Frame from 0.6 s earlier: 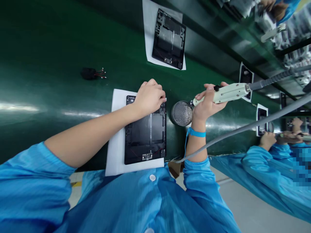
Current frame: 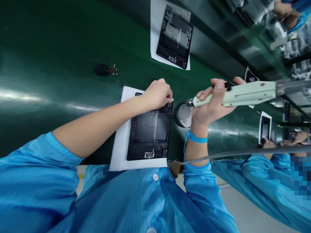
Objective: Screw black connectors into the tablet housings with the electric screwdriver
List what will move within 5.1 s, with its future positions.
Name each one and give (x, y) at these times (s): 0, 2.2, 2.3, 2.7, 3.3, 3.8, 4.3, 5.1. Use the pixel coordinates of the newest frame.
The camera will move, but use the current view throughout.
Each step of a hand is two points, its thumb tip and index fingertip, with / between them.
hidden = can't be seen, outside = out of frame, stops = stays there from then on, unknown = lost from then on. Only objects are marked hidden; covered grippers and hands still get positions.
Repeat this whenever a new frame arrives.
pale green electric screwdriver: (241, 95) hidden hidden (215, 110) (214, 106) (218, 108) (222, 111) (219, 109)
black tablet housing on white sheet: (150, 128) (174, 132) (193, 116) (148, 41) hidden hidden hidden hidden
black tablet housing on white sheet: (174, 37) (174, 37) (174, 37) (174, 37) (157, 14) (179, 63) (155, 137) (153, 132)
left hand: (171, 100)/(170, 102) (134, 114)/(128, 99) (123, 83)/(117, 72) unknown

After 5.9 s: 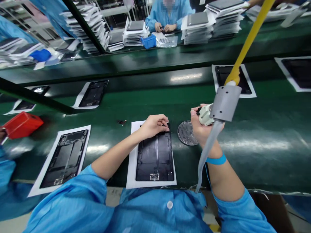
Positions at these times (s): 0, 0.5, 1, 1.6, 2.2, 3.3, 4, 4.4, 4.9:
pale green electric screwdriver: (207, 115) (203, 115) (203, 114) (224, 115) (220, 117) (183, 107) (180, 108) (180, 108) (188, 106)
left hand: (169, 130)/(169, 124) (169, 126)/(167, 127) (168, 123)/(168, 126) (170, 123)/(169, 125) stops
right hand: (191, 114)/(198, 108) (190, 113)/(196, 107) (190, 113)/(195, 108) (201, 112)/(211, 109) (200, 114)/(210, 110) (168, 107)/(177, 102) (166, 108)/(175, 102) (166, 107)/(175, 101) (172, 107)/(181, 100)

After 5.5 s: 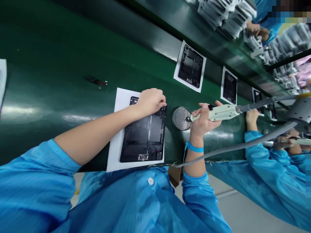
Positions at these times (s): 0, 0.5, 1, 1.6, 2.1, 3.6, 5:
pale green electric screwdriver: (220, 113) (219, 113) (219, 113) (209, 93) (196, 91) (207, 110) (211, 108)
black tablet housing on white sheet: (144, 131) (144, 130) (143, 130) (144, 131) (144, 130) (142, 128) outside
black tablet housing on white sheet: (191, 66) (191, 66) (191, 66) (191, 66) (191, 66) (191, 66) (158, 52)
left hand: (164, 103)/(162, 105) (164, 103)/(162, 105) (164, 103)/(162, 105) (163, 103)/(163, 105) (162, 103)/(163, 105) (136, 118)/(125, 100) (141, 53)/(137, 47)
right hand: (206, 105)/(215, 102) (205, 105)/(214, 103) (205, 105)/(212, 104) (190, 86)/(199, 82) (180, 84)/(187, 81) (195, 103)/(202, 102) (204, 100)/(204, 100)

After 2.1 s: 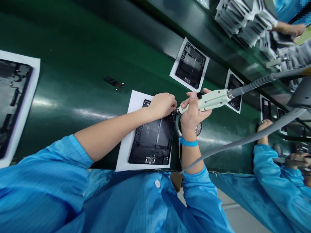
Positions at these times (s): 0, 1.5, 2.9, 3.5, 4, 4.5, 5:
pale green electric screwdriver: (210, 101) (218, 119) (223, 118) (222, 114) (221, 114) stops
black tablet housing on white sheet: (153, 133) (153, 131) outside stops
black tablet housing on white sheet: (191, 65) (191, 65) (168, 58) (167, 110) (157, 141) stops
small black connector: hidden hidden hidden hidden hidden (101, 75) (130, 82)
left hand: (172, 107)/(173, 109) (149, 122)/(139, 103) (156, 58)/(153, 52) (158, 113)/(158, 104) (114, 90)/(112, 81) (109, 82)/(106, 77) unknown
right hand: (195, 93)/(201, 90) (207, 111)/(214, 111) (217, 110)/(217, 109) (215, 109)/(214, 108) unknown

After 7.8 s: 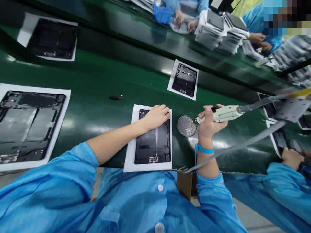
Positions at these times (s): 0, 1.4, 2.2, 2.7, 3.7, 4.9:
pale green electric screwdriver: (224, 115) (214, 112) (216, 113) (217, 114) (218, 117) (194, 102)
left hand: (168, 117)/(165, 117) (168, 114)/(167, 115) (166, 111)/(166, 114) (166, 111)/(167, 113) (168, 114)/(166, 115) (169, 113)/(168, 116)
right hand: (208, 107)/(215, 106) (199, 107)/(205, 105) (201, 107)/(208, 105) (203, 108)/(209, 106) (206, 111)/(213, 110) (180, 98)/(187, 95)

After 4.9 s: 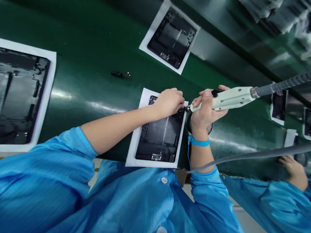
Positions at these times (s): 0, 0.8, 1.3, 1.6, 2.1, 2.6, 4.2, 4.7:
pale green electric screwdriver: (228, 99) (258, 130) (254, 128) (254, 127) (231, 97) (225, 97) (232, 123) hidden
black tablet housing on white sheet: (160, 131) (158, 130) (158, 130) (158, 130) (160, 129) (160, 130) (161, 136) (117, 27)
left hand: (182, 103)/(180, 106) (182, 103)/(180, 106) (182, 103)/(179, 106) (182, 104)/(179, 106) (182, 103)/(180, 106) (182, 102)/(180, 107) (144, 133)/(135, 133) (93, 9)/(94, 4)
right hand: (210, 90)/(218, 86) (238, 117)/(249, 117) (234, 116)/(246, 116) (238, 115)/(251, 115) (210, 87)/(219, 85) (206, 88)/(216, 85) (212, 114)/(231, 113) unknown

